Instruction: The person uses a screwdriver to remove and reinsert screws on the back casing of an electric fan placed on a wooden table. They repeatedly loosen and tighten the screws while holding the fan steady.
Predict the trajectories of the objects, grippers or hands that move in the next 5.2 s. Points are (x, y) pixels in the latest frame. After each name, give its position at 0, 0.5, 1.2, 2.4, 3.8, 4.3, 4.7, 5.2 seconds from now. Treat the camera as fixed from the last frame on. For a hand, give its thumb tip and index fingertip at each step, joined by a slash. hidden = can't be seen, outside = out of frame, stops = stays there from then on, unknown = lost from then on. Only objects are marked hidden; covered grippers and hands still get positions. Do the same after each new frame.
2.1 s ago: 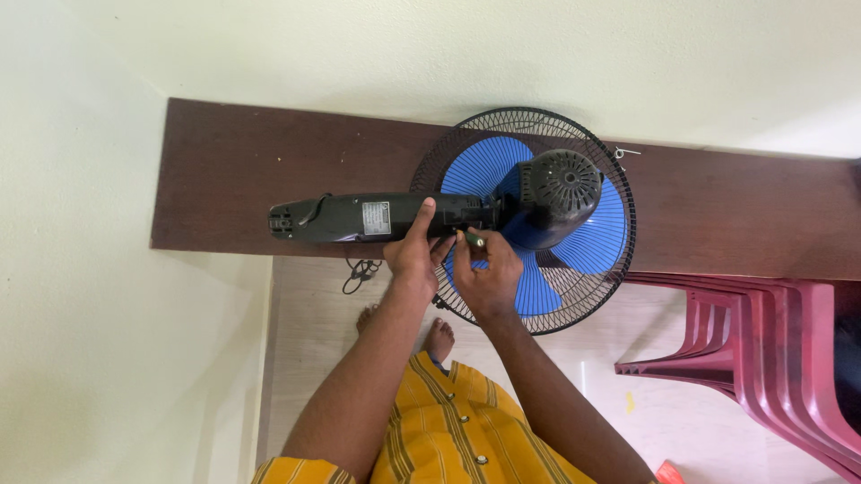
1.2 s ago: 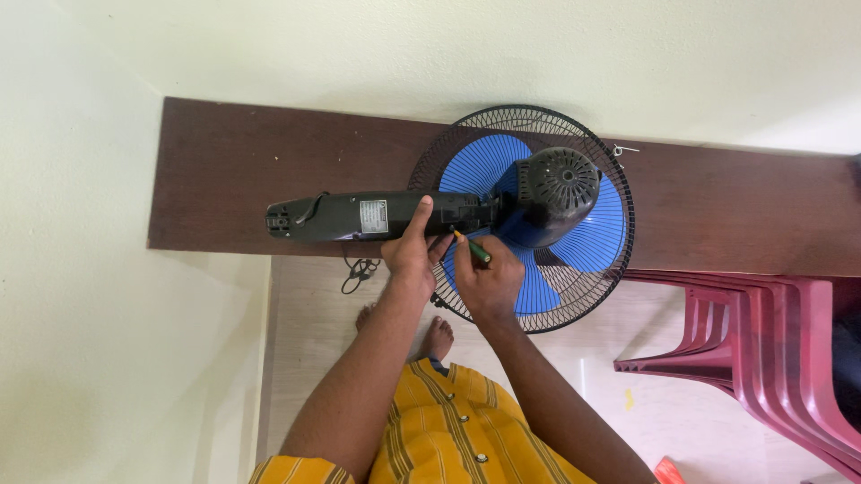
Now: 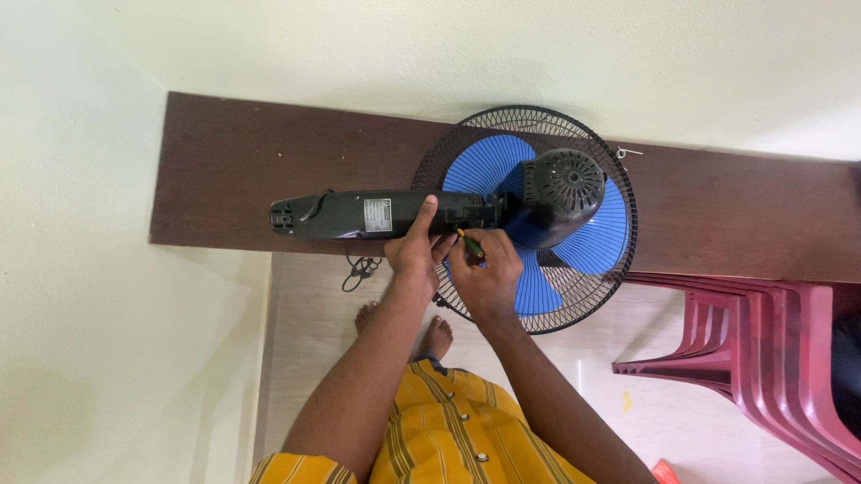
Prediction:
green and yellow screwdriver: (471, 245) (456, 227) (447, 222) (446, 223) (450, 232) (453, 220) stops
right hand: (462, 240)/(468, 232) (446, 225)/(455, 222) (449, 234)/(443, 213) (444, 220)/(443, 208) (436, 231)/(450, 227) (442, 227)/(455, 207) (451, 224)/(456, 198) (434, 222)/(451, 202)

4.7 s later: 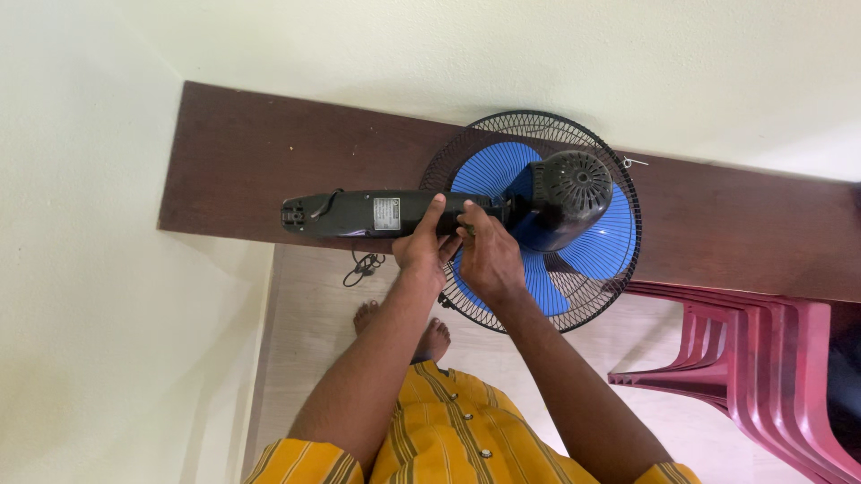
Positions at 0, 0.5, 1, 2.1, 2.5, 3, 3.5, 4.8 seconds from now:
green and yellow screwdriver: (465, 216) (461, 219) (458, 225) (479, 237) (480, 239) (479, 235) (467, 236) (488, 242)
right hand: (462, 224)/(468, 198) (444, 221)/(462, 202) (454, 231)/(459, 212) (476, 240)/(483, 228) (477, 242)/(485, 232) (475, 237)/(485, 229) (455, 227)/(470, 226) (477, 238)/(500, 223)

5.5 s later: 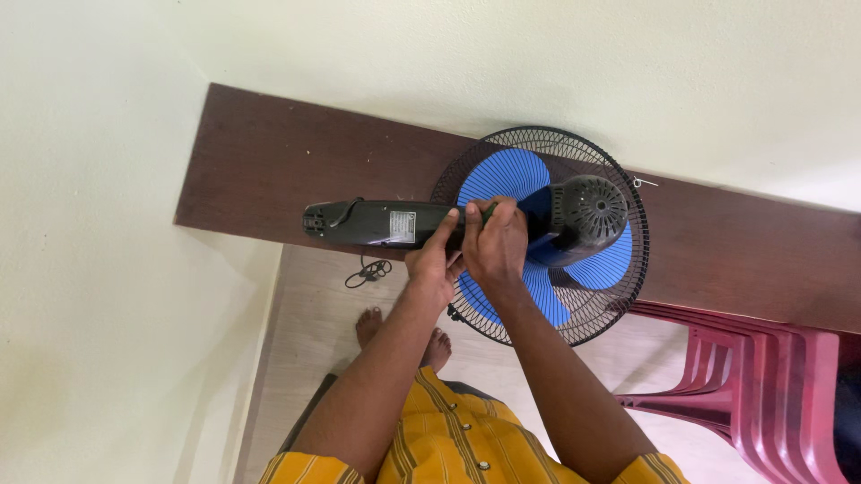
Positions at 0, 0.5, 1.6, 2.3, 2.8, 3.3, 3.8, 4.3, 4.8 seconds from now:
black electric fan with blue blades: (538, 227) (544, 229) (543, 232) (529, 240) (530, 235) (520, 234) (518, 231) (527, 228) (526, 226)
green and yellow screwdriver: (488, 212) (488, 204) (503, 191) (494, 201) (486, 200) (410, 170) (412, 167) (408, 181) (411, 185)
left hand: (454, 216)/(455, 227) (418, 218)/(430, 222) (405, 180)/(408, 188) (390, 181)/(393, 184) (361, 173)/(380, 183) (361, 177)/(369, 184) (365, 185)/(366, 191) (373, 176)/(370, 186) (371, 169)/(370, 183)
right hand: (469, 208)/(489, 208) (478, 199)/(493, 206) (494, 184)/(508, 194) (483, 191)/(501, 197) (473, 185)/(491, 196) (422, 148)/(419, 152) (421, 153)/(427, 154) (399, 183)/(419, 157) (405, 188)/(422, 157)

